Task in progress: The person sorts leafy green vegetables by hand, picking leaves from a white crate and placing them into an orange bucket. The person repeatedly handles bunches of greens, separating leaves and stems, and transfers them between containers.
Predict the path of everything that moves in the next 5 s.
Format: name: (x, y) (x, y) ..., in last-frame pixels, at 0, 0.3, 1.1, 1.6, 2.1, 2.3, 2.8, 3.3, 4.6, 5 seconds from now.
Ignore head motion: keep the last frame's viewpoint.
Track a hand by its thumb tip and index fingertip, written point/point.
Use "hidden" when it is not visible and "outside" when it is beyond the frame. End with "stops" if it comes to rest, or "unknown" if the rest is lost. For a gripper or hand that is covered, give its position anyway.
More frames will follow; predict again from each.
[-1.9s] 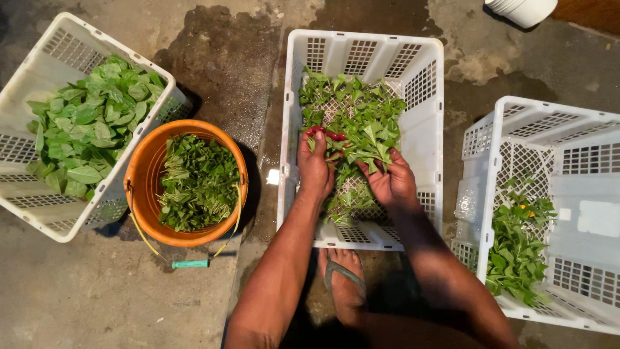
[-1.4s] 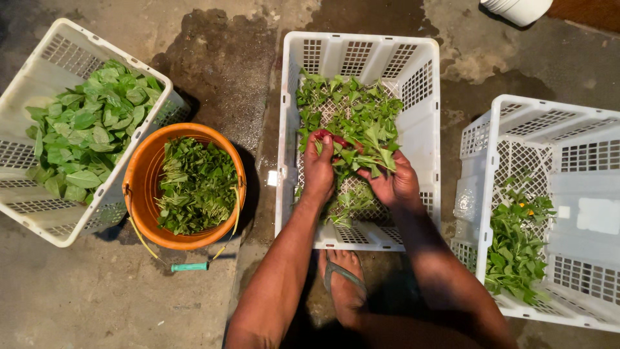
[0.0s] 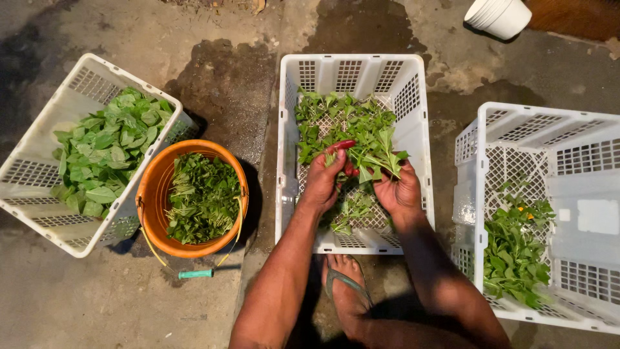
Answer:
bunch of green leafy stems: (337, 163) (342, 171) (372, 189) (342, 174) (343, 172) (345, 169) (340, 171) (345, 167) (335, 171) (337, 170)
handful of loose green sprigs: (379, 156) (380, 157) (395, 159) (388, 168) (386, 170) (378, 162) (394, 161) (390, 178) (375, 176) hidden
left hand: (342, 151)/(350, 143) (347, 156)/(352, 153) (393, 174)/(391, 164) (324, 157)/(327, 152) (331, 158)/(334, 150) (335, 157)/(336, 149) (339, 156)/(339, 153) (363, 161)/(359, 149) (336, 156)/(332, 157) (343, 157)/(339, 159)
right hand: (393, 163)/(392, 152) (390, 166)/(389, 153) (399, 170)/(405, 163) (403, 181)/(406, 172) (396, 185)/(399, 171) (386, 176)/(390, 165) (407, 172)/(409, 163) (395, 182)/(396, 169) (389, 175)/(388, 166) (381, 174)/(379, 166)

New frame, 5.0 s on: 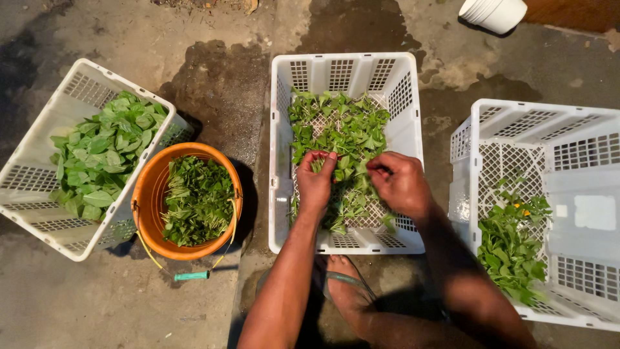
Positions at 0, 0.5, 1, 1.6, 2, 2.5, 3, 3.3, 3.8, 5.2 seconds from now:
bunch of green leafy stems: (327, 169) (324, 168) (328, 150) (322, 164) (325, 166) (321, 164) (325, 163) (325, 161) (330, 166) (311, 165)
left hand: (333, 155)/(329, 157) (329, 156)/(327, 159) (332, 129)/(333, 122) (330, 154)/(326, 153) (335, 161)/(330, 156) (331, 154)/(328, 146) (333, 159)/(324, 143) (333, 154)/(329, 141) (344, 162)/(340, 144) (313, 146)/(314, 147)
right hand: (371, 171)/(369, 164) (352, 173)/(351, 167) (331, 130)/(334, 128) (369, 192)/(377, 165) (364, 169)/(359, 159) (368, 158)/(363, 149) (364, 156)/(360, 147) (367, 158)/(349, 150) (350, 161)/(348, 135) (364, 150)/(363, 145)

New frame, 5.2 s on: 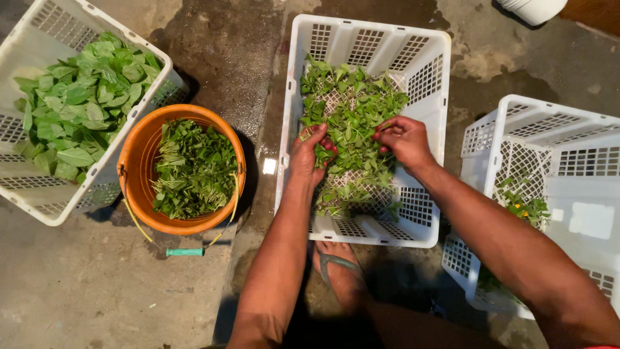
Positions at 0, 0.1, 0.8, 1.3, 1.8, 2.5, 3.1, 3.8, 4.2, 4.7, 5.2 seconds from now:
bunch of green leafy stems: (320, 145) (321, 145) (337, 149) (336, 146) (330, 145) (340, 147) (326, 141) (339, 147) (347, 154) (337, 147) (340, 148)
left hand: (324, 125)/(325, 126) (328, 128)/(330, 125) (344, 131)/(349, 124) (343, 129)/(345, 129) (345, 136)/(334, 137) (349, 139)/(352, 129) (329, 130)/(331, 123) (352, 145)/(352, 129) (358, 157)/(359, 131) (342, 141)/(342, 134) (353, 136)/(353, 131)
right hand: (378, 134)/(377, 129) (383, 131)/(385, 126) (365, 138)/(366, 132) (381, 172)/(377, 167) (383, 171)/(374, 166) (355, 127)/(356, 124) (369, 162)/(369, 158) (377, 150)/(376, 139) (365, 147)/(364, 136) (370, 163)/(367, 156) (353, 140)/(355, 139)

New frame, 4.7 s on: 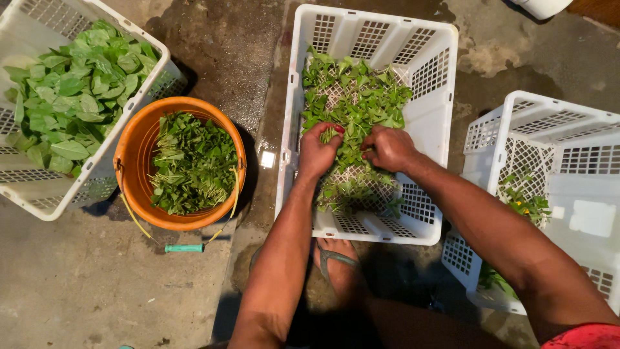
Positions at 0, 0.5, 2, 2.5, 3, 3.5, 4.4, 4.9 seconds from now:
bunch of green leafy stems: (335, 142) (338, 143) (325, 136) (321, 137) (338, 144) (327, 137) (323, 137) (331, 139)
left hand: (340, 137)/(340, 129) (352, 131)/(351, 126) (333, 121)/(330, 119) (330, 122)/(328, 119) (358, 149)/(353, 133) (337, 126)/(332, 125) (332, 126)/(329, 120) (341, 129)/(341, 123)
right hand: (368, 158)/(365, 151) (351, 135)/(353, 134) (366, 165)/(365, 153) (362, 162)/(360, 159) (365, 151)/(369, 145) (351, 135)/(354, 126) (370, 133)/(370, 128) (355, 138)/(355, 136)

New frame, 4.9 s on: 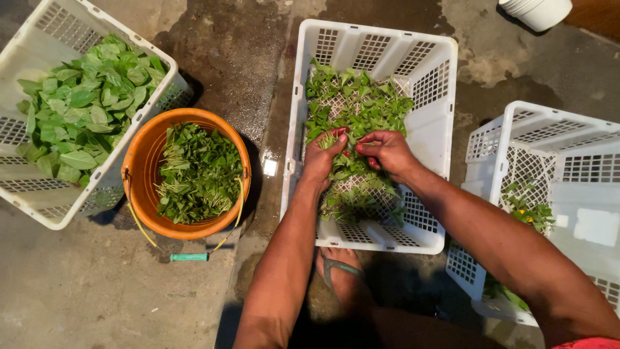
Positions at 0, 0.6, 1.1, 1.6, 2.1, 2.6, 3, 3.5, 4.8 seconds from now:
left hand: (345, 138)/(346, 132) (330, 132)/(331, 132) (334, 133)/(333, 128) (350, 138)/(348, 135) (345, 139)/(347, 135) (337, 134)/(341, 129) (341, 134)/(343, 131) (340, 132)/(342, 128) (347, 141)/(342, 129)
right hand: (359, 147)/(359, 145) (356, 150)/(367, 144) (361, 148)/(364, 147) (364, 145)/(364, 144) (349, 155)/(352, 155) (384, 134)/(385, 128) (384, 132)/(380, 129) (385, 133)/(383, 132) (388, 151)/(391, 140)

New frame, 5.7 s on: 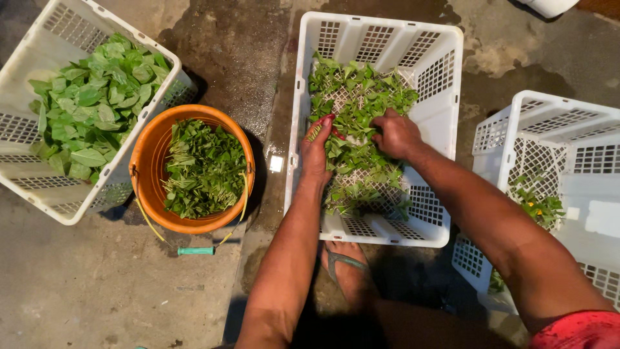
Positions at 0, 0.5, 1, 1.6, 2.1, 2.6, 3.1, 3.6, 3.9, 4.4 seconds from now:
bunch of green leafy stems: (327, 139) (339, 145) (343, 142) (348, 147) (334, 142) (330, 145) (337, 153) (341, 148) (342, 146) (346, 146)
left hand: (329, 122)/(332, 117) (353, 138)/(349, 129) (352, 137)/(346, 122) (360, 146)/(357, 128) (345, 131)/(340, 125) (339, 129)/(336, 125) (338, 123)/(349, 133) (354, 139)/(352, 136) (357, 140)/(353, 134) (361, 140)/(357, 136)
right hand: (375, 141)/(374, 127) (383, 136)/(379, 134) (363, 133)/(358, 127) (370, 150)/(372, 143) (368, 166)/(364, 158) (382, 139)/(380, 135) (387, 133)/(387, 129) (385, 139)/(383, 133) (391, 129)/(391, 123) (370, 146)/(373, 135)

